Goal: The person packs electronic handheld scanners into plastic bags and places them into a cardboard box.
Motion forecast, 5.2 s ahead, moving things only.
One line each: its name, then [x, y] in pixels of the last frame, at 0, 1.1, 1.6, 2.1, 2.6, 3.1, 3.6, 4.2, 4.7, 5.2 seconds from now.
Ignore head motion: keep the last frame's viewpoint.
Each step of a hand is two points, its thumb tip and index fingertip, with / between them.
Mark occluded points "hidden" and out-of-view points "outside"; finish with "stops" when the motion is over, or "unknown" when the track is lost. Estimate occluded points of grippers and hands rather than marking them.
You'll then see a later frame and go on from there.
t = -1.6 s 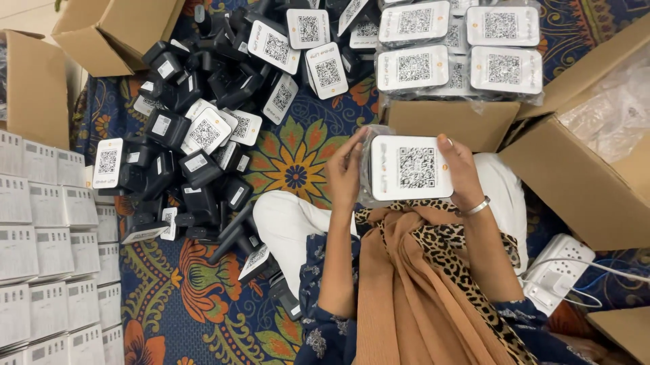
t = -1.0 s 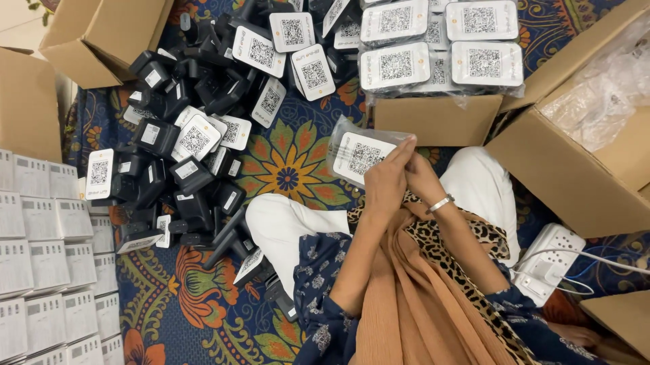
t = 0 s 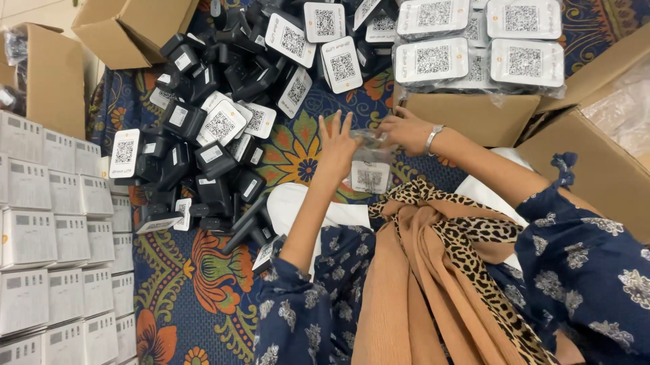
black scanner with white QR-code face: [370, 176] [370, 183] [368, 181] [368, 171] [375, 56] outside outside outside stops
clear plastic bag: [370, 164] [372, 171] [368, 173] [369, 169] [376, 59] outside outside outside stops
clear plastic bag: hidden hidden hidden hidden hidden hidden hidden [582, 136] outside [426, 134]
left hand: [342, 152]/[360, 142] [368, 147]/[365, 139] [361, 150]/[352, 137] [370, 162]/[357, 149] [342, 60]/[335, 66] outside [466, 6]/outside [638, 75]/[646, 49] [507, 96]/[505, 79] [372, 129]/[369, 122]
right hand: [406, 148]/[384, 150] [391, 159]/[384, 154] [369, 154]/[367, 148] [379, 147]/[380, 149] [409, 84]/[414, 52] outside [524, 22]/[533, 8] [570, 172]/[601, 111] outside [453, 139]/[439, 121]

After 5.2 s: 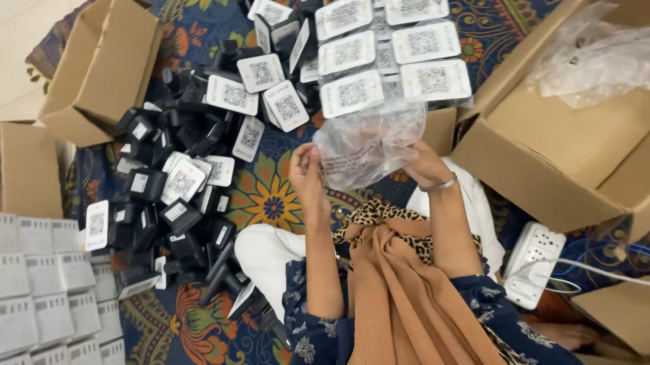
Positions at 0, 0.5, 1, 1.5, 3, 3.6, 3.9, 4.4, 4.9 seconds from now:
black scanner with white QR-code face: [248, 138] [248, 138] [248, 138] [248, 138] [248, 138] [248, 138] [248, 138] [248, 138] [272, 135]
clear plastic bag: [368, 145] [349, 144] [358, 160] [375, 173] [340, 167] [328, 168] [318, 169] [255, 170] [257, 176]
left hand: [319, 150]/[318, 144] [281, 160]/[280, 159] [298, 159]/[292, 147] [320, 157]/[320, 141] [274, 157]/[278, 161] [327, 179]/[317, 152] [310, 181]/[305, 165] [243, 178]/[234, 165] [244, 184]/[238, 173]
right hand: [390, 145]/[376, 132] [447, 110]/[432, 117] [402, 177]/[373, 147] [389, 187]/[357, 168] [400, 164]/[371, 132] [346, 191]/[339, 187] [341, 183]/[317, 171] [271, 147]/[266, 132] [290, 144]/[282, 138]

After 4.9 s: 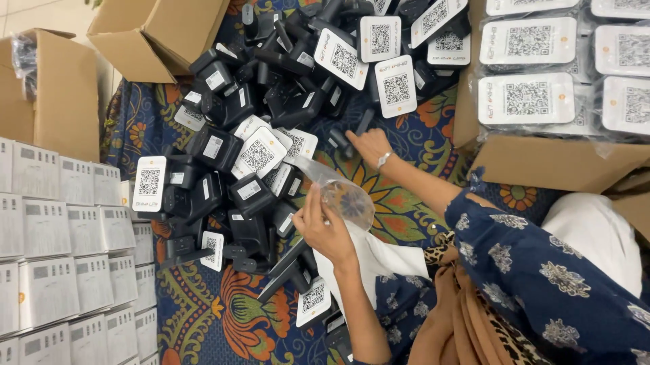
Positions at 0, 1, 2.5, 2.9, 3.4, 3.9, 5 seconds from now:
black scanner with white QR-code face: [352, 134] [463, 236] [503, 221] [442, 190] [430, 218] [418, 223] [427, 218]
clear plastic bag: [340, 195] [441, 252] [477, 215] [464, 197] [425, 199] [414, 196] [424, 200]
left hand: [322, 201]/[317, 186] [371, 226]/[377, 198] [453, 192]/[477, 161] [499, 201]/[524, 175] [412, 189]/[406, 172] [371, 181]/[383, 168] [395, 159]/[387, 153]
right hand: [359, 142]/[351, 132] [457, 221]/[458, 205] [505, 197]/[496, 191] [457, 182]/[455, 183] [407, 181]/[406, 177] [444, 187]/[431, 175] [440, 184]/[432, 180]

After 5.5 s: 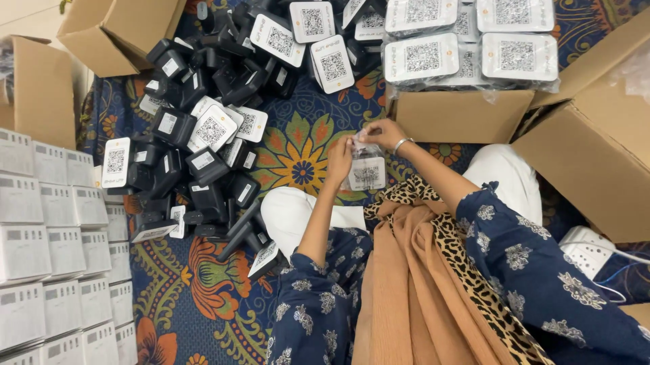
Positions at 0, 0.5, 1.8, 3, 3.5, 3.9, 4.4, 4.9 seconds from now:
black scanner with white QR-code face: [367, 173] [370, 170] outside outside stops
clear plastic bag: [367, 164] [370, 168] outside outside stops
clear plastic bag: hidden hidden hidden outside outside [646, 26] [446, 117] [421, 122]
left hand: [352, 142]/[353, 136] [379, 168]/[373, 148] outside outside [638, 67]/[649, 37] [567, 78]/[545, 34] [413, 120]/[409, 115] [427, 116]/[424, 108]
right hand: [362, 140]/[363, 137] [380, 154]/[374, 152] outside outside [599, 51]/[644, 32] [583, 31]/[587, 21] [425, 123]/[415, 104] [432, 133]/[421, 119]

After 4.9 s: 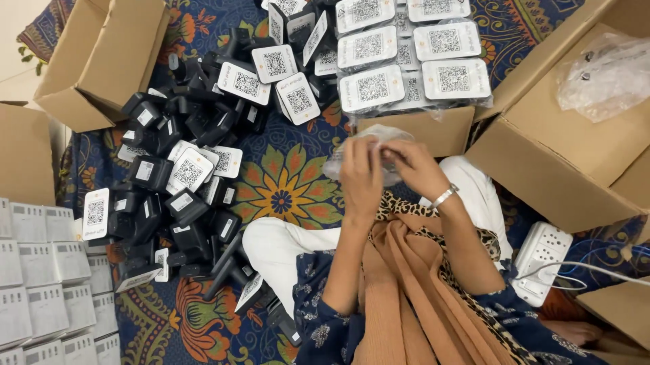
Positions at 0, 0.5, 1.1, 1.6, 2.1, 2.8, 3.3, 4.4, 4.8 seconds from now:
black scanner with white QR-code face: [298, 99] [298, 99] [298, 99] [298, 99] [298, 99] [298, 99] [311, 108] [355, 165] [348, 173]
clear plastic bag: [371, 152] [393, 175] [375, 178] [331, 172] [300, 174] [293, 164] [266, 161] [322, 183] [320, 184]
left hand: [375, 147]/[373, 140] [406, 180]/[400, 159] [315, 140]/[316, 137] [269, 140]/[268, 149] [256, 155]/[242, 155] [289, 172]/[282, 160] [268, 179]/[259, 160] [305, 169]/[311, 147] [306, 169]/[309, 139]
right hand: [389, 157]/[378, 145] [382, 149]/[370, 129] [363, 207]/[357, 145] [380, 207]/[375, 138] [351, 196]/[348, 133] [319, 132]/[322, 137] [300, 118]/[294, 122] [382, 172]/[368, 156] [376, 179]/[366, 164]

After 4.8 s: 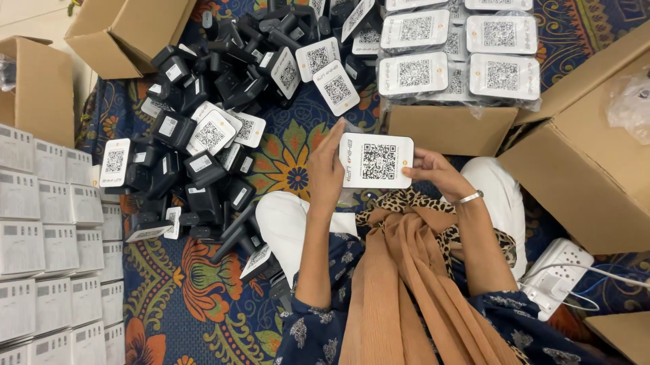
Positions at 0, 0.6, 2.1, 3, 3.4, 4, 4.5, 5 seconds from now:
black scanner with white QR-code face: [376, 161] [364, 158] [359, 178] [366, 181] [366, 177] [366, 175] [339, 115] outside
clear plastic bag: [350, 167] [361, 156] [356, 158] [366, 171] [365, 168] [367, 174] [340, 118] outside
left hand: [335, 149]/[344, 118] [395, 169]/[412, 136] [317, 136]/[319, 125] [361, 145]/[355, 141] [350, 147]/[353, 141] [374, 176]/[368, 155] [321, 119]/[318, 124] [388, 17]/[382, 12]
right hand: [403, 172]/[395, 155] [400, 164]/[401, 153] [392, 133]/[392, 132] [380, 155]/[375, 153] [362, 145]/[364, 145] [375, 141]/[377, 141] [376, 117]/[382, 112] [419, 21]/[429, 3]

